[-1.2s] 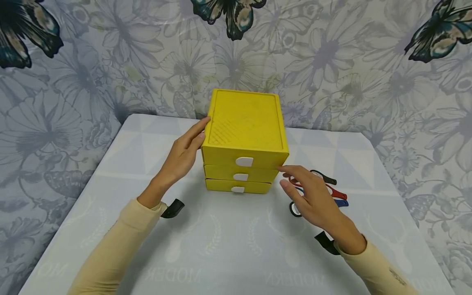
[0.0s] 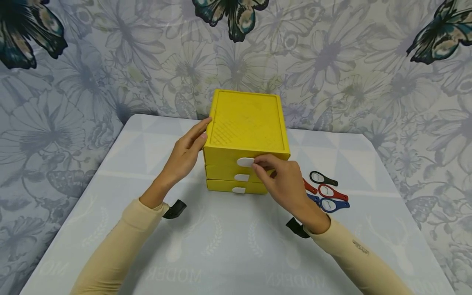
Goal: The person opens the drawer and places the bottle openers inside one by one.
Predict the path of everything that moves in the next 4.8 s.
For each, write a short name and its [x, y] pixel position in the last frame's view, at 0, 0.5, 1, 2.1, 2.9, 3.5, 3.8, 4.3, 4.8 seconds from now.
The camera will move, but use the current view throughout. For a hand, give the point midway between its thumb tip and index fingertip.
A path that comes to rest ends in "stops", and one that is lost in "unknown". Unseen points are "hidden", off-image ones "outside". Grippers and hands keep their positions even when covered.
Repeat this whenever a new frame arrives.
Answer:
yellow top drawer with white handle: [246, 159] [246, 161] [246, 167] [245, 177] [244, 183] stops
right hand: [252, 166] [252, 170] [253, 183] [253, 207] [253, 218] [258, 224] [271, 230] [292, 233] [315, 209]

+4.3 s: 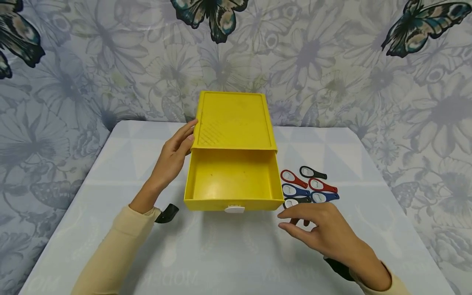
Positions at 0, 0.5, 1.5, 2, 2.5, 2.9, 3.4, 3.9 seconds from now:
right hand: [280, 226] [303, 202] [313, 180] [313, 174] [310, 175] stops

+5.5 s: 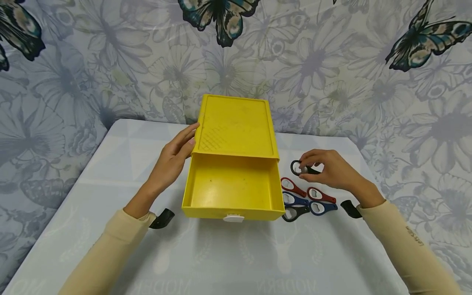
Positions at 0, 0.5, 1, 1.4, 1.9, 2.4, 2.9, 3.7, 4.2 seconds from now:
black bottle opener: [304, 169] [304, 166] [303, 164] [300, 163] [288, 168] [269, 169] [244, 174] [219, 180] [211, 185]
right hand: [302, 176] [301, 173] [301, 171] [298, 171] [285, 177] [265, 180] [238, 187] [212, 190] [205, 193]

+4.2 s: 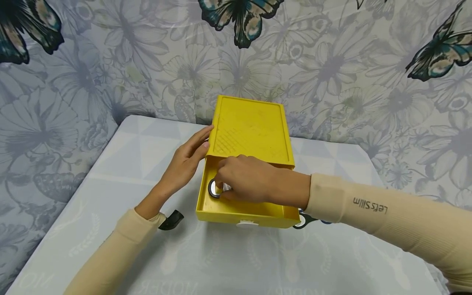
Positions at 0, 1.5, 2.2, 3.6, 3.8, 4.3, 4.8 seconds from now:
right hand: [219, 196] [266, 173] [294, 168] [319, 187] [323, 192] [329, 199] [330, 204]

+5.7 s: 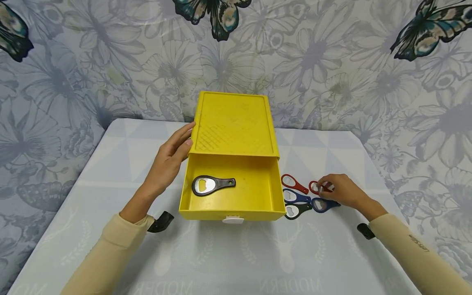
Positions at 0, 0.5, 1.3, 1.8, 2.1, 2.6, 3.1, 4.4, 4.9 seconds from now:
red bottle opener: [322, 188] [322, 187] [322, 172] [313, 164] [304, 165] [291, 164] [273, 167] [242, 193] [244, 196]
right hand: [320, 192] [320, 192] [321, 178] [314, 172] [304, 173] [290, 172] [272, 175] [239, 204] [240, 207]

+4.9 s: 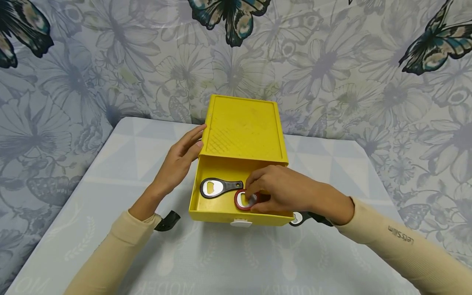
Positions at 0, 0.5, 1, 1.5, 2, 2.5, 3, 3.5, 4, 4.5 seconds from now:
yellow top drawer with white handle: [241, 192] [241, 192] [241, 192] [241, 192] [243, 193] [243, 189] [243, 176] [243, 171] [245, 168] [247, 164]
right hand: [249, 210] [251, 199] [269, 216] [258, 245] [251, 234] [249, 223] [249, 196] [248, 183] [250, 176] [252, 173]

